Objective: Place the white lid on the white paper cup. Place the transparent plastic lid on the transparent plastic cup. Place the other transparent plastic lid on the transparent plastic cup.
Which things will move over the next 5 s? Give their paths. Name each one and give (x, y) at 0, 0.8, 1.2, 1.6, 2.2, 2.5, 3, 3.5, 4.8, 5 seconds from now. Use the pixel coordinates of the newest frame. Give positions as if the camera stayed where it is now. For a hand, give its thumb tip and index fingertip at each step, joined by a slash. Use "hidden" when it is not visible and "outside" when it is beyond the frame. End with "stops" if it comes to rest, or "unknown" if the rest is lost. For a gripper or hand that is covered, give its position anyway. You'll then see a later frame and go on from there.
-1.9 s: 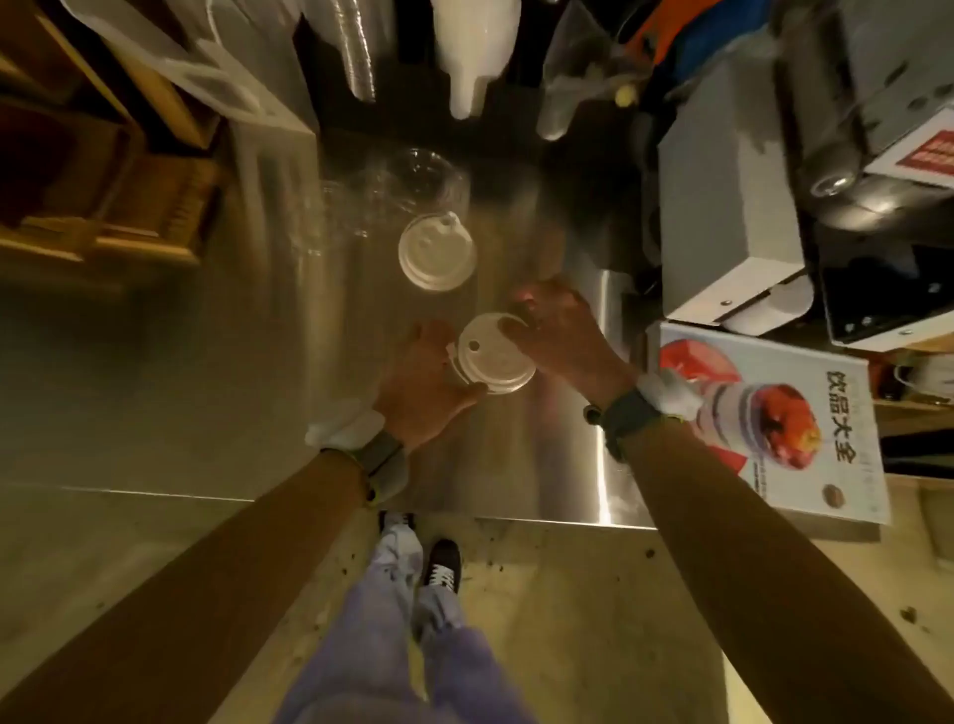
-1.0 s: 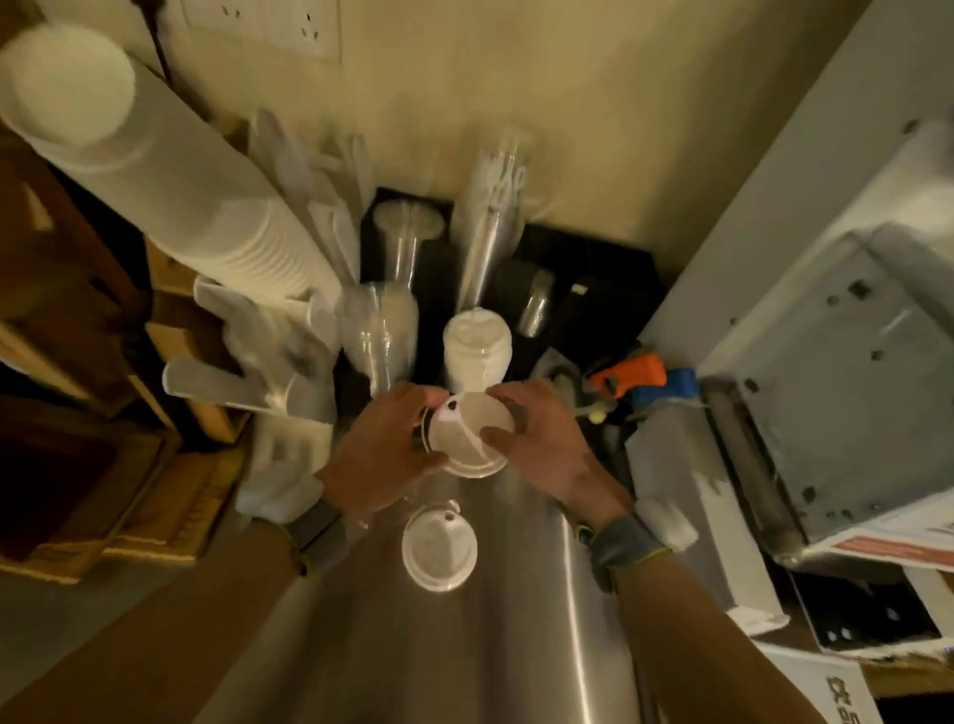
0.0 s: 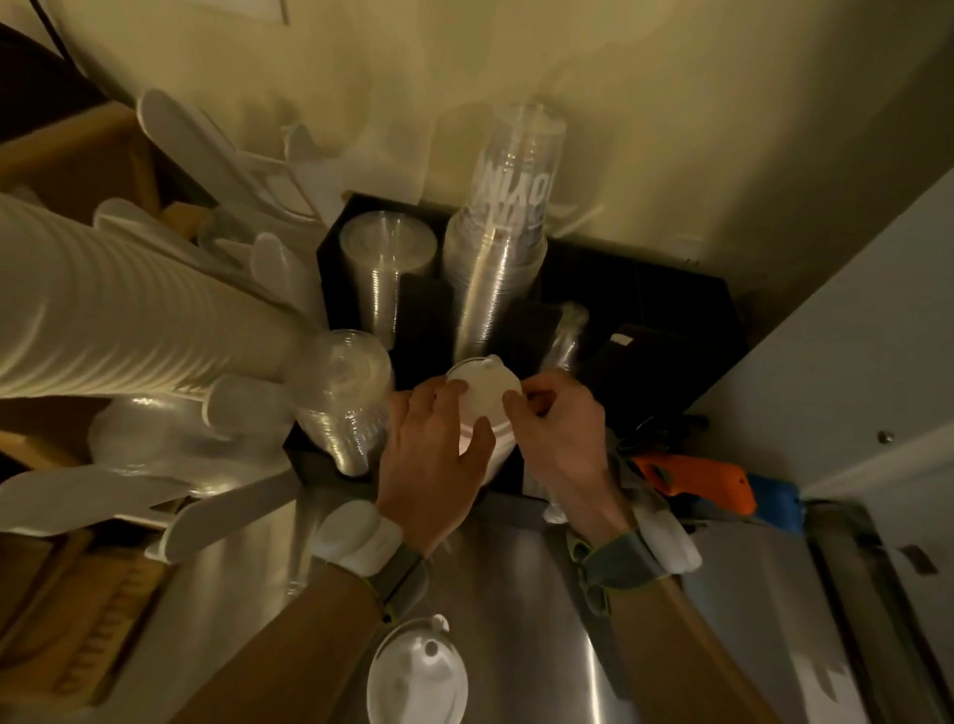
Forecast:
white cup lid: (417, 676) (417, 676) (417, 676) (421, 690) (489, 482) (500, 391) (486, 397) (479, 395) (493, 390) (493, 390)
transparent plastic lid: (278, 649) (278, 649) (278, 649) (278, 649) (278, 649) (278, 649) (278, 649) (278, 649) (292, 618) (301, 602)
left hand: (484, 419)/(463, 384) (469, 445)/(462, 424) (409, 670)/(401, 619) outside/(402, 652) (475, 554)/(471, 466) (489, 434)/(488, 384) (477, 431)/(475, 395) (426, 476)/(434, 450) (237, 680)/(225, 607) (249, 663)/(235, 578)
right hand: (512, 390)/(518, 385) (526, 410)/(544, 394) (458, 606)/(457, 598) outside/(432, 667) (505, 549)/(525, 457) (512, 436)/(532, 365) (506, 432)/(509, 389) (495, 452)/(492, 397) (284, 684)/(295, 578) (266, 684)/(314, 560)

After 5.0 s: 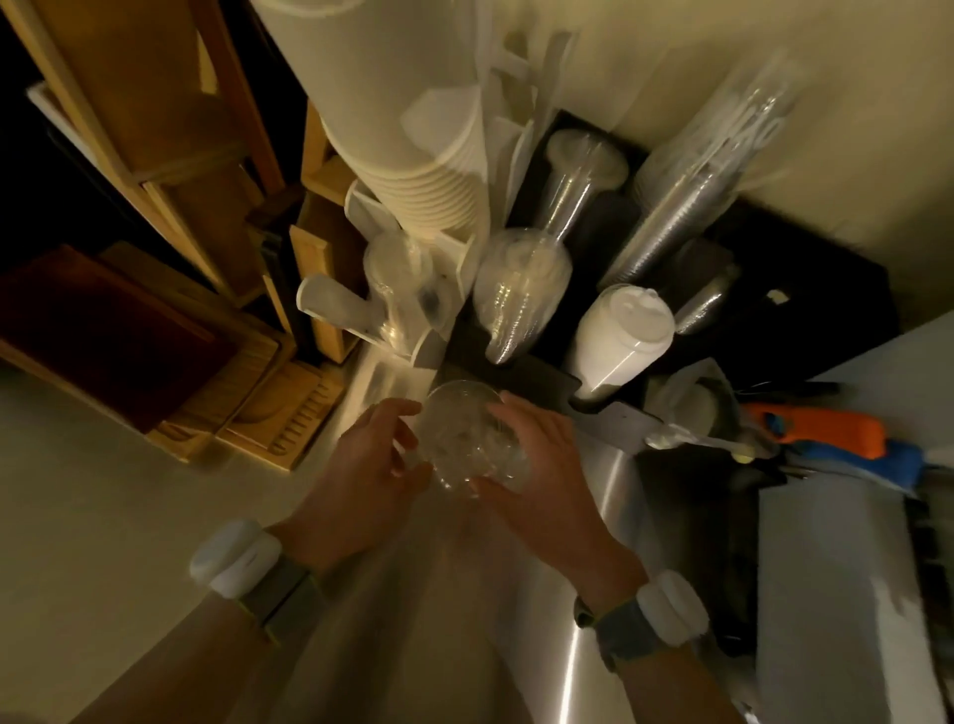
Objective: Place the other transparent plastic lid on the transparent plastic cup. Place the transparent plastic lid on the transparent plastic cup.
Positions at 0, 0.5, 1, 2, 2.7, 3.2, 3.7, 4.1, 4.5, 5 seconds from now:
transparent plastic lid: (465, 436) (544, 297) (525, 265) stops
transparent plastic lid: (515, 440) (515, 440) (515, 440) (515, 440) (515, 440) (515, 440) (517, 428) (528, 415) (541, 371) (574, 278)
left hand: (434, 461)/(430, 400) (533, 342)/(515, 275) (537, 296)/(487, 257) (513, 339)/(500, 275) (438, 458)/(441, 419) (465, 457)/(465, 408) (504, 419)/(494, 402) (509, 394)/(495, 399) (518, 399)/(501, 368) (558, 317)/(558, 287)
right hand: (465, 470)/(487, 405) (566, 347)/(595, 271) (542, 292)/(543, 223) (558, 286)/(575, 245) (475, 515)/(506, 458) (518, 493)/(530, 444) (545, 447)/(545, 434) (573, 415)/(573, 417) (574, 409)/(597, 386) (611, 316)/(636, 276)

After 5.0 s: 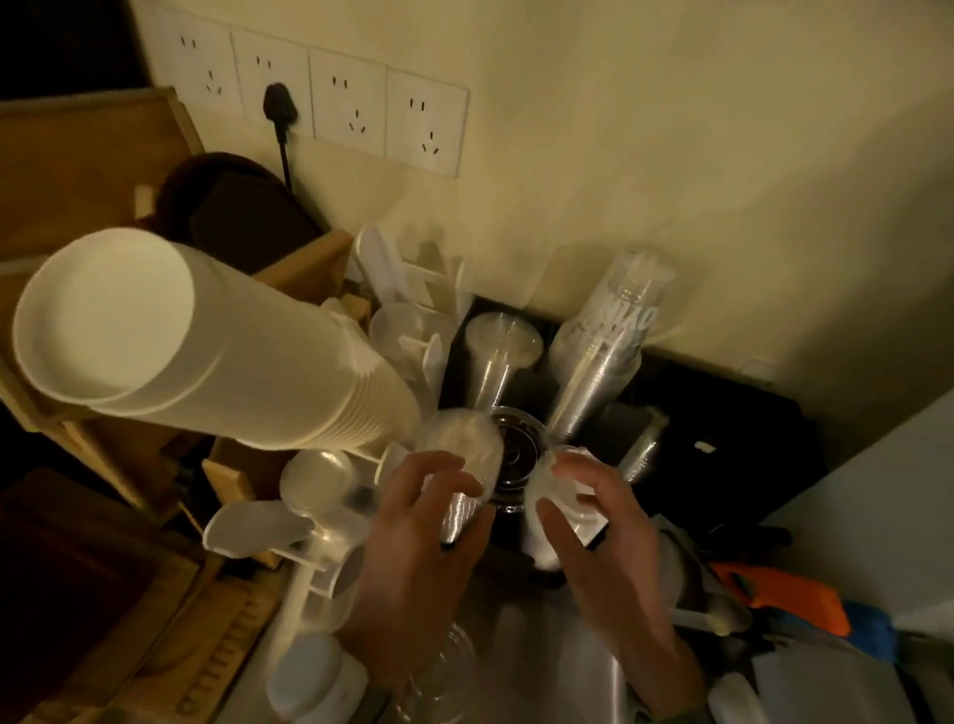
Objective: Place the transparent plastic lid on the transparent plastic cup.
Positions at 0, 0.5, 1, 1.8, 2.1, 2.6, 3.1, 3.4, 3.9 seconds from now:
transparent plastic lid: (504, 458) (516, 356) (510, 337) stops
transparent plastic lid: (434, 672) (434, 672) (434, 672) (434, 672) (434, 672) (434, 672) (453, 645) (485, 569) (463, 450)
left hand: (487, 512)/(480, 485) (503, 390)/(497, 380) (507, 357)/(503, 356) (508, 368)/(516, 341) (500, 467)/(519, 462) (373, 674)/(386, 641) (408, 687)/(418, 644) (447, 629)/(440, 571) (476, 505)/(437, 461)
right hand: (540, 505)/(555, 463) (545, 390)/(542, 360) (515, 375)/(537, 329) (520, 379)/(528, 336) (514, 472)/(507, 453) (491, 666)/(487, 636) (490, 676)/(488, 640) (518, 610)/(526, 561) (491, 473)/(496, 437)

